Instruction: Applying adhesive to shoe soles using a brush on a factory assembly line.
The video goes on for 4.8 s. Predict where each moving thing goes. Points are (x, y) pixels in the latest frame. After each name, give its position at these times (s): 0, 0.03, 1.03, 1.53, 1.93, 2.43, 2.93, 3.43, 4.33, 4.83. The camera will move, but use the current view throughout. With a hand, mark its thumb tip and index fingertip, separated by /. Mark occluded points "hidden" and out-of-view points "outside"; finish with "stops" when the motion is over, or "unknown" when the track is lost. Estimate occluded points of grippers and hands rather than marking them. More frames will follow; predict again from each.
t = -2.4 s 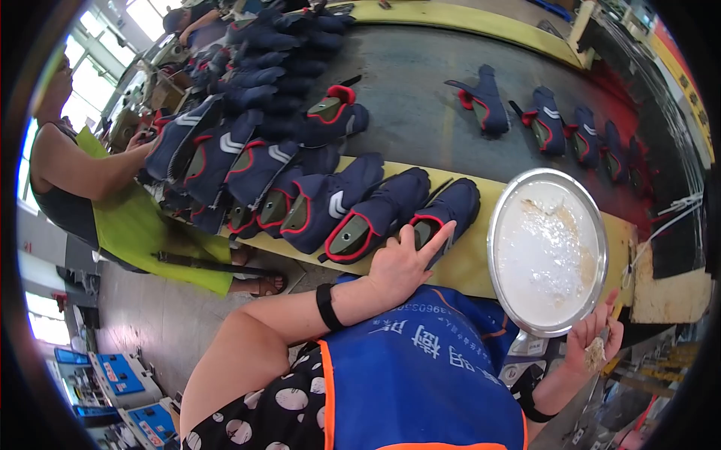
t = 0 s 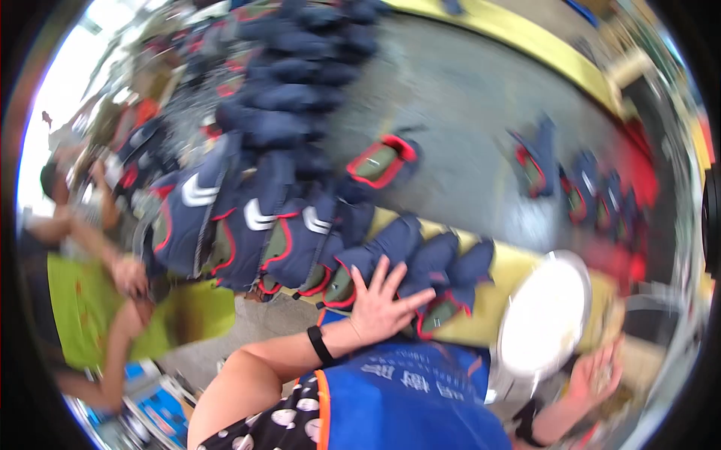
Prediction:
yellow-handled glue brush: (604, 369) (605, 375) (591, 381) (613, 334) (619, 357) (596, 369) (586, 341) (548, 315) (566, 363) (572, 353)
navy shoe upper with red trim: hidden hidden hidden hidden hidden (298, 24) (420, 267) (430, 266) (513, 327) (504, 341)
left hand: (411, 313)/(429, 288) (408, 312)/(427, 289) (400, 302)/(416, 272) (385, 219)/(385, 209) (306, 45)/(322, 33) (296, 59)/(311, 29) (445, 250)/(440, 233) (411, 313)/(405, 249) (512, 331)/(515, 300) (496, 343)/(503, 315)
right hand: (620, 349)/(621, 328) (618, 357)/(623, 334) (603, 374)/(600, 378) (618, 339)/(616, 335) (624, 364)/(622, 361) (608, 370)/(605, 366) (595, 339)/(591, 333) (541, 313)/(545, 314) (558, 364)/(568, 359) (564, 351)/(574, 350)

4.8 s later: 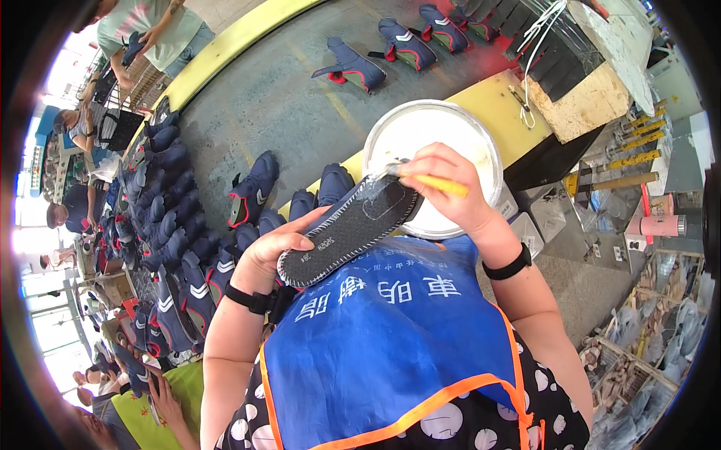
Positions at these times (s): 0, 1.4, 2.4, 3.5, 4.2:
yellow-handled glue brush: (419, 178) (436, 163) (396, 199) (528, 182) (481, 147)
navy shoe upper with red trim: (347, 231) (349, 203) (342, 169) (328, 91) (341, 78)
left hand: (309, 243)/(342, 213) (318, 246)/(330, 181) (315, 212)/(309, 154) (334, 105)/(324, 102) (347, 210)/(323, 192)
right hand: (409, 185)/(412, 175) (423, 156)/(433, 165) (390, 198)/(351, 167) (525, 173)/(536, 154) (469, 140)/(475, 115)

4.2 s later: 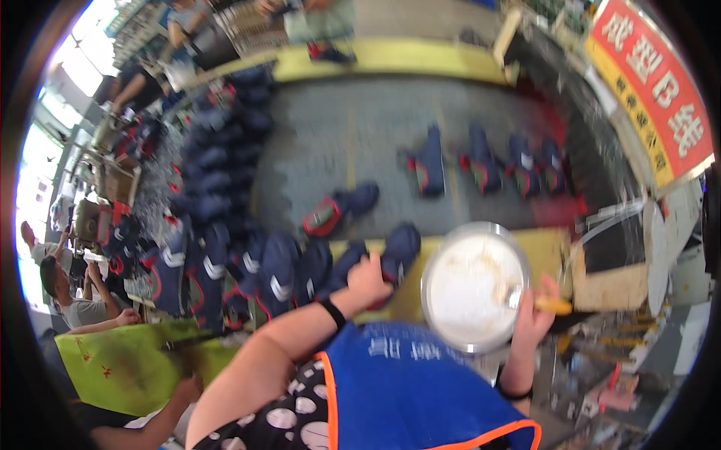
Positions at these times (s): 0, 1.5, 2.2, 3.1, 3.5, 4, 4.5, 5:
yellow-handled glue brush: (532, 301) (480, 291) (497, 312) (511, 302) (488, 315) (501, 303) (520, 315) (526, 320)
navy shoe upper with red trim: (394, 261) (386, 286) (422, 314) (422, 306) (433, 298) (430, 297) (415, 197) (397, 161)
left hand: (386, 285)/(374, 258) (366, 300)/(381, 273) (408, 315)/(419, 299) (395, 316)/(415, 284) (408, 314)/(423, 274) (405, 314)/(427, 273) (422, 213)/(399, 189) (407, 180)/(382, 154)
right hand: (526, 292)/(541, 276) (472, 290)/(477, 291) (490, 313)/(492, 311) (508, 292)/(510, 302) (482, 307)/(483, 315) (498, 293)/(500, 303) (517, 307)/(520, 312) (527, 313)/(526, 319)

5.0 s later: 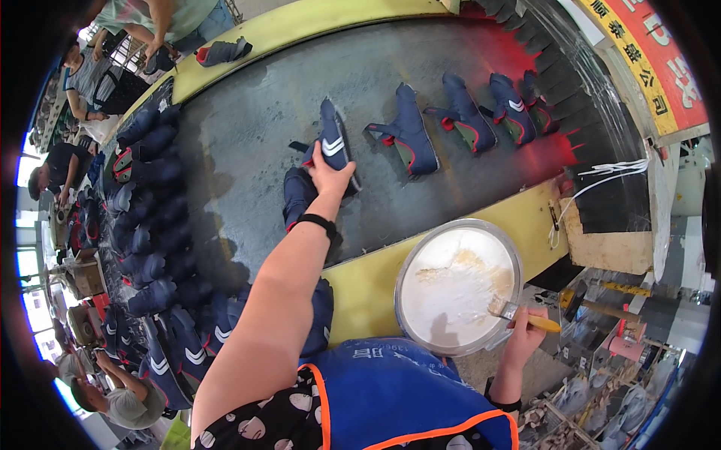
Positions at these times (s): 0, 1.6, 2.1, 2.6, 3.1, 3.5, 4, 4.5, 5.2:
yellow-handled glue brush: (523, 316) (452, 299) (498, 348) (499, 354) (496, 352) (487, 345) (513, 317) (503, 324) (517, 286)
navy shoe upper with red trim: (335, 144) (382, 153) stops
navy shoe upper with red trim: (299, 197) (312, 323) (385, 348) (393, 356) (383, 350) (393, 338) (399, 348) (377, 338) (339, 247)
left hand: (352, 164)/(314, 141) (303, 355)/(311, 310) (381, 373)/(389, 326) (387, 379)/(401, 336) (368, 380)/(383, 321) (381, 376)/(390, 309) (379, 383)/(404, 320) (356, 365)/(373, 312) (331, 259)/(332, 229)
right hand: (523, 308)/(523, 315) (443, 301)/(450, 298) (495, 340)/(505, 339) (489, 351)/(498, 349) (492, 348)/(496, 348) (483, 336)/(485, 343) (506, 310)/(510, 316) (491, 321)/(493, 323) (504, 278)/(508, 273)

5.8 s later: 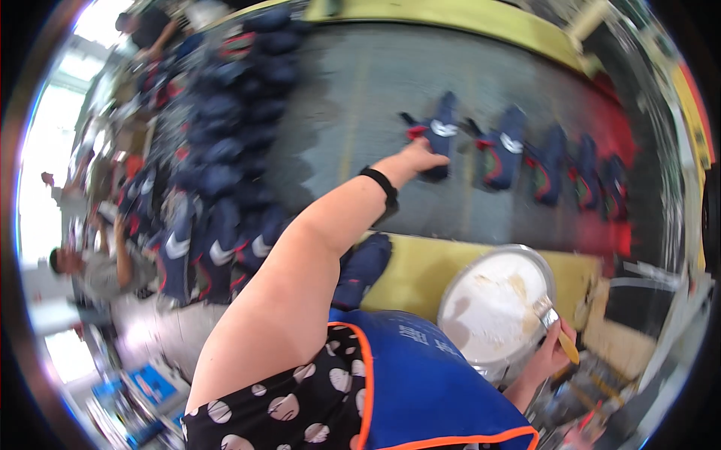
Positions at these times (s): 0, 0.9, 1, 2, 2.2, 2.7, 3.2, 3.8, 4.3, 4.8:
yellow-handled glue brush: (557, 328) (521, 362) (519, 364) (487, 305) (517, 326) (466, 375) (476, 363) (512, 346) (505, 348) (509, 344)
navy shoe upper with red trim: (437, 137) (456, 141) stops
navy shoe upper with red trim: hidden (197, 92) (200, 88) (377, 296) (378, 312) (399, 326) (394, 328) (407, 335) (434, 320) (428, 325)
left hand: (435, 156)/(413, 134) (210, 110)/(215, 97) (211, 110)/(215, 97) (394, 243)/(414, 268) (396, 267)/(412, 286) (440, 301)/(442, 312) (435, 303)/(436, 317) (427, 348)/(442, 306) (452, 326)/(463, 289) (435, 340)/(461, 294)
right hand: (554, 321)/(557, 317) (519, 353)/(525, 351) (516, 356)/(522, 355) (482, 303)/(487, 305) (508, 318)/(513, 317) (457, 373)/(463, 374) (473, 359)/(480, 356) (507, 339)/(507, 347) (503, 340)/(504, 349) (504, 334)/(502, 349)

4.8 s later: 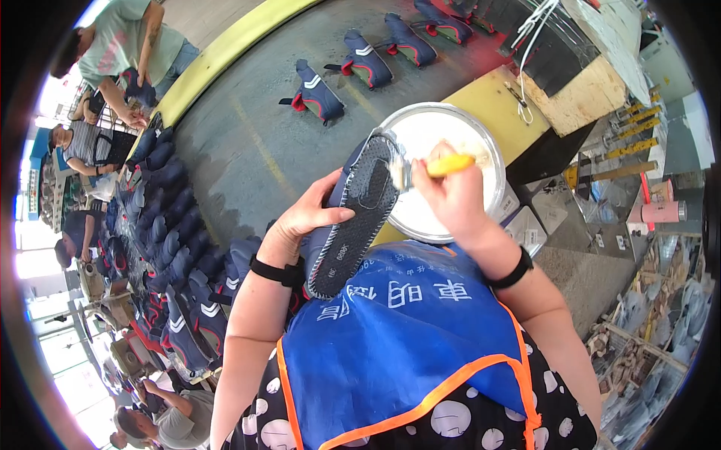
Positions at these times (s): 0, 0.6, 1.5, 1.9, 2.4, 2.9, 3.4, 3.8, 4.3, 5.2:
yellow-handled glue brush: (430, 169) (382, 163) (439, 132) (440, 151) (440, 173) (447, 168) (403, 208) (419, 193) (442, 172) (446, 153)
navy shoe upper with red trim: (353, 215) (322, 185) (284, 118) stops
navy shoe upper with red trim: (302, 244) (302, 244) (302, 244) (305, 236) (308, 231) (312, 229) (349, 233) (352, 238) (349, 230) (358, 218)
left hand: (353, 215)/(366, 175) (313, 168)/(320, 159) (311, 208)/(295, 209) (330, 262)/(304, 235) (339, 257)/(295, 233) (304, 245)/(300, 215) (339, 240)/(350, 216) (331, 245)/(353, 219) (332, 249)/(337, 205) (340, 244)/(342, 191)
right hand: (415, 165)/(429, 178) (371, 162)/(378, 166) (438, 122)/(437, 127) (440, 140)/(437, 147) (433, 171)/(437, 170) (436, 167)/(442, 164) (395, 212)/(394, 205) (406, 197)/(405, 186) (425, 166)/(435, 174) (432, 144)/(445, 156)

